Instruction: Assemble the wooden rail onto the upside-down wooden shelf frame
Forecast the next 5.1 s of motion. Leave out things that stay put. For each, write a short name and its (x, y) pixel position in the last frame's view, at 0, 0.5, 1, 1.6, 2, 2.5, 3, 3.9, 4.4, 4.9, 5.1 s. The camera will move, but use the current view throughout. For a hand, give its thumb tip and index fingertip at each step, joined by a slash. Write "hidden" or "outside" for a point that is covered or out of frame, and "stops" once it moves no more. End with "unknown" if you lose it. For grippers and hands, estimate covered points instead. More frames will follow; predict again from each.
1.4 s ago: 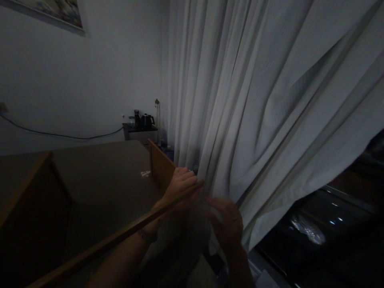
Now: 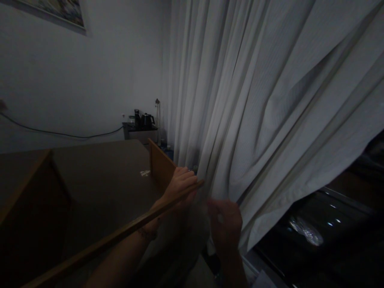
right hand: (210, 203)/(207, 208) (211, 199)/(197, 220) (209, 197)/(209, 226) (208, 204)/(196, 201) (205, 203)/(201, 197) (212, 207)/(211, 198) (212, 199)/(205, 194) (210, 198)/(206, 198) (219, 198)/(209, 203) (219, 200)/(208, 211) (217, 198)/(205, 210)

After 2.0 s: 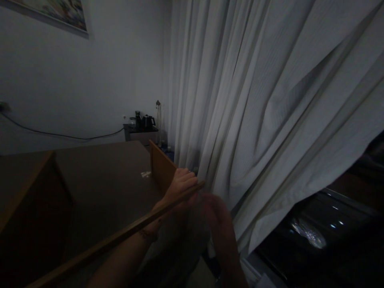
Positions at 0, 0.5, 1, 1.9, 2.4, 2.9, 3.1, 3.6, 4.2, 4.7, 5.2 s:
right hand: (206, 204)/(201, 199) (212, 208)/(211, 200) (213, 201)/(205, 195) (210, 200)/(207, 199) (220, 200)/(210, 204) (220, 201)/(209, 212) (217, 200)/(206, 211) (215, 199)/(204, 210) (212, 198)/(203, 203) (223, 198)/(214, 203) (218, 193)/(211, 198)

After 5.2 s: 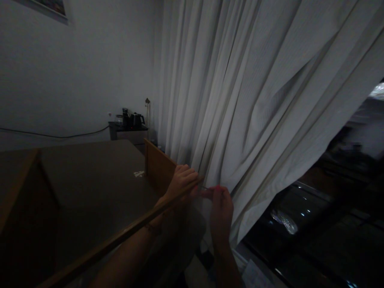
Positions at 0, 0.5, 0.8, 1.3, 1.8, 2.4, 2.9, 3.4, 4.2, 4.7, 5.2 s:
right hand: (218, 185)/(211, 191) (214, 191)/(206, 194) (215, 190)/(204, 196) (213, 193)/(207, 189) (216, 188)/(209, 198) (210, 195)/(211, 194) (213, 194)/(209, 194) (214, 192)/(209, 189) (213, 192)/(214, 187) (209, 196)/(206, 195) (212, 197)/(214, 189)

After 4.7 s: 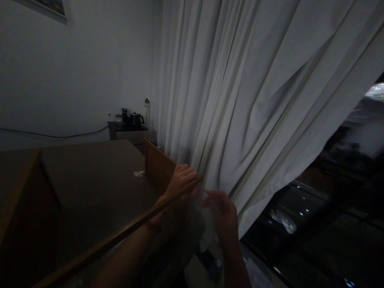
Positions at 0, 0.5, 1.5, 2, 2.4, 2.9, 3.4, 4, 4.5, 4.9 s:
right hand: (208, 194)/(205, 193) (211, 196)/(213, 188) (214, 192)/(207, 190) (212, 195)/(214, 186) (209, 199)/(207, 199) (212, 197)/(214, 190) (214, 195)/(211, 192) (214, 194)/(218, 184) (212, 199)/(209, 196) (210, 201)/(205, 202)

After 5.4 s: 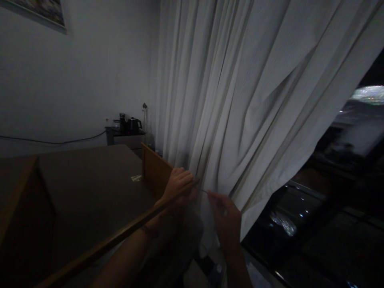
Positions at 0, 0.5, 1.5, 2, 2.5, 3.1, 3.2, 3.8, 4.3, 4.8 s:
right hand: (209, 197)/(208, 195) (210, 196)/(209, 194) (210, 196)/(208, 192) (210, 196)/(209, 191) (207, 204)/(203, 202) (211, 199)/(208, 195) (212, 198)/(209, 195) (211, 197)/(207, 192) (210, 197)/(207, 192) (208, 198)/(208, 188)

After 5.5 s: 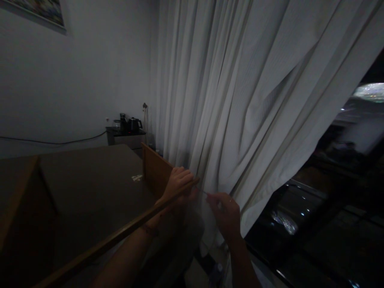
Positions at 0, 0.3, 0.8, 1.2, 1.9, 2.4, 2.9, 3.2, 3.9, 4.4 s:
left hand: (196, 189)/(193, 186) (197, 188)/(193, 187) (197, 187)/(193, 186) (197, 188)/(192, 187) (195, 187)/(191, 187) (195, 187)/(198, 182) stops
right hand: (208, 196)/(207, 204) (210, 192)/(204, 206) (210, 199)/(205, 195) (206, 202)/(202, 193) (208, 193)/(206, 187) (210, 189)/(206, 186) (214, 193)/(201, 190) (205, 197)/(200, 191) (210, 187)/(204, 188) (212, 190)/(206, 193)

